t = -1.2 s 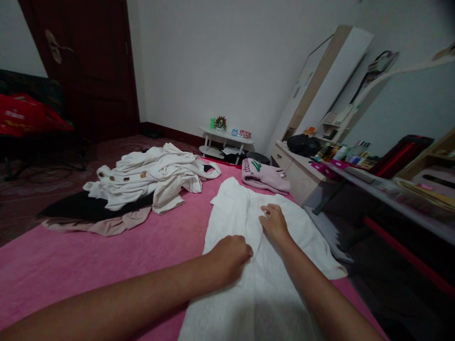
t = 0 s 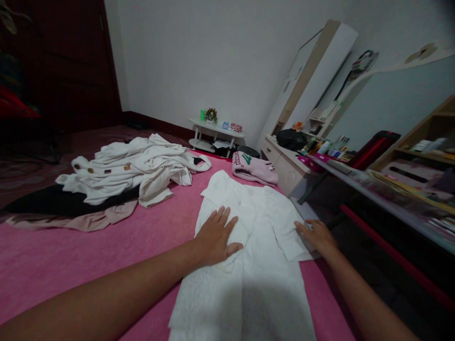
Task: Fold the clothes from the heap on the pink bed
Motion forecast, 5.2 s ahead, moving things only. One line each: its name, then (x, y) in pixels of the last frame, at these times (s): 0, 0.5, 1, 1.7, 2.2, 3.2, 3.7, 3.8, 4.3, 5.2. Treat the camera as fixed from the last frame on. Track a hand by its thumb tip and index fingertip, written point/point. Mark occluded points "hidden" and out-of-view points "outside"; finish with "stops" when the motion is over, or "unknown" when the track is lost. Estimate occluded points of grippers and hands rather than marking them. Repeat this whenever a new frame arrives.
white knit cardigan: (247, 248) (247, 249) (247, 247) (241, 250) (240, 249) (233, 239) stops
right hand: (298, 221)/(305, 221) (297, 238)/(306, 244) (293, 187)/(294, 180) (291, 278)/(287, 246) (269, 252)/(267, 226) (264, 194)/(261, 184) (231, 197)/(231, 187) (232, 197)/(231, 188) (231, 205)/(225, 199) (244, 194)/(242, 188)

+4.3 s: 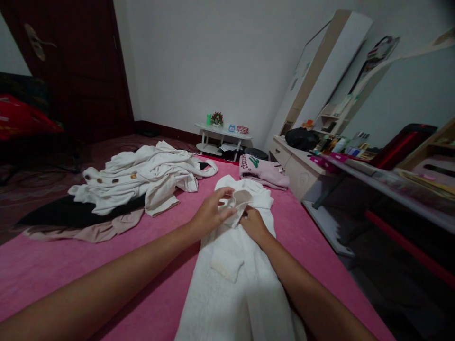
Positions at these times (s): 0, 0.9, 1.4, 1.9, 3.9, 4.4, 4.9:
white knit cardigan: (236, 252) (237, 252) (238, 259) (238, 261) (242, 198) (243, 207) (242, 204)
left hand: (235, 211)/(236, 194) (228, 214)/(238, 213) (211, 234)/(227, 234) (202, 242)/(225, 241) (231, 177)/(226, 167) (200, 199)/(208, 203) (241, 204)/(244, 192)
right hand: (238, 213)/(232, 206) (252, 201)/(249, 194) (266, 229)/(253, 220) (280, 285)/(255, 272) (263, 183)/(266, 176) (281, 219)/(268, 213) (245, 201)/(243, 190)

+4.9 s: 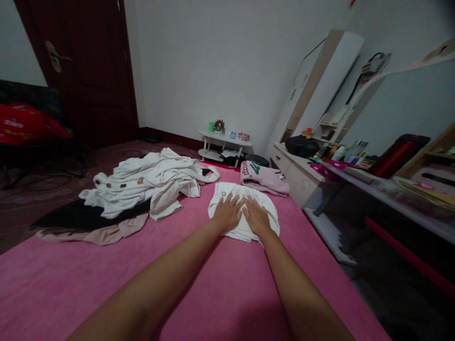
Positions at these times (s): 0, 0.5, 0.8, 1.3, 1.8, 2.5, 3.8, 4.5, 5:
white knit cardigan: (243, 210) (243, 210) (244, 211) (244, 212) (243, 211) (247, 209) (252, 196) (270, 174) (260, 172)
left hand: (242, 209)/(245, 198) (240, 213)/(239, 196) (233, 201)/(231, 193) (229, 202)/(212, 191) (229, 212)/(220, 194) (239, 212)/(246, 203) (262, 241)/(270, 243) (267, 247)/(266, 247) (267, 249)/(263, 245)
right hand: (246, 207)/(244, 196) (245, 210)/(245, 198) (249, 209)/(248, 198) (268, 206)/(281, 207) (260, 212)/(273, 205) (256, 202)/(267, 197) (268, 206)/(269, 201) (286, 175)/(287, 174) (270, 176)/(270, 163)

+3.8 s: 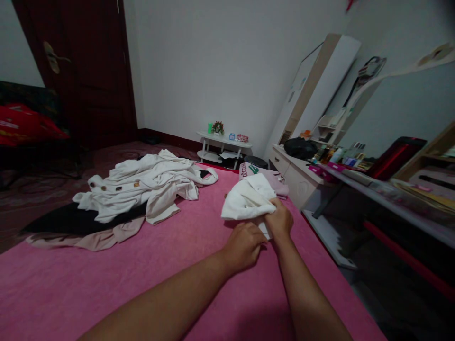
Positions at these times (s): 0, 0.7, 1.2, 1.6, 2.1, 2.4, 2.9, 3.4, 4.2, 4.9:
white knit cardigan: (250, 199) (265, 174) (257, 171) (259, 170) (259, 172) (261, 176) stops
white top with gold buttons: (138, 176) (138, 176) (138, 176) (138, 176) (138, 176) (138, 176) (138, 176) (138, 176) (140, 174) (153, 150)
left hand: (260, 246)/(269, 247) (265, 251)/(264, 252) (265, 253)/(262, 249) (268, 253)/(263, 249) (267, 252)/(262, 248) (264, 253)/(266, 250) (256, 254)/(265, 256) (204, 212)/(215, 210) (147, 172)/(154, 166) (199, 138)/(206, 138)
right hand: (267, 209)/(267, 204) (284, 178)/(285, 177) (269, 178)/(269, 166) (250, 182)/(250, 169) (249, 178)/(248, 171) (246, 183)/(249, 174) (240, 214)/(241, 205) (242, 214)/(241, 208) stops

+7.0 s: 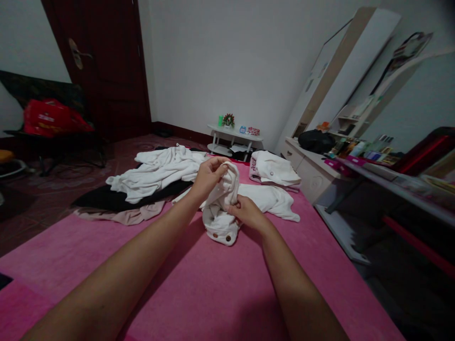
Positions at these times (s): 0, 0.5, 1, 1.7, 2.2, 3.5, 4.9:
white top with gold buttons: (235, 202) (265, 194) (264, 199) (264, 199) (266, 200) (266, 198) (243, 209)
left hand: (231, 166)/(230, 165) (251, 192)/(243, 199) (240, 222)/(242, 214) (242, 216)/(242, 215) (235, 177)/(240, 180) (204, 148)/(210, 152) (213, 188)/(215, 183)
right hand: (223, 208)/(225, 204) (313, 173)/(310, 171) (305, 178)/(308, 180) (306, 172)/(310, 176) (328, 186)/(334, 186) (335, 189)/(330, 166) (307, 187)/(308, 185)

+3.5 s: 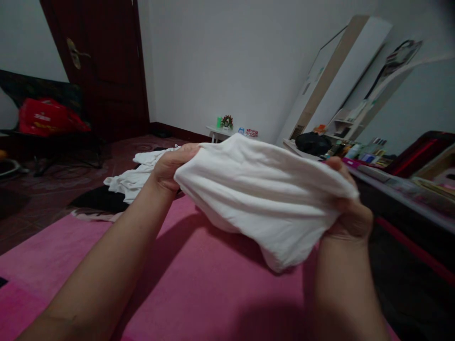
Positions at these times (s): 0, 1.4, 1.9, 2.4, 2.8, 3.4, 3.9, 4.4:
white top with gold buttons: (263, 197) (241, 209) (235, 217) stops
left hand: (203, 149)/(209, 152) (212, 188)/(213, 184) (225, 200)/(224, 194) (220, 201)/(225, 195) (220, 201)/(223, 196) stops
right hand: (329, 189)/(325, 167) (303, 187)/(305, 185) (260, 201)/(259, 199) stops

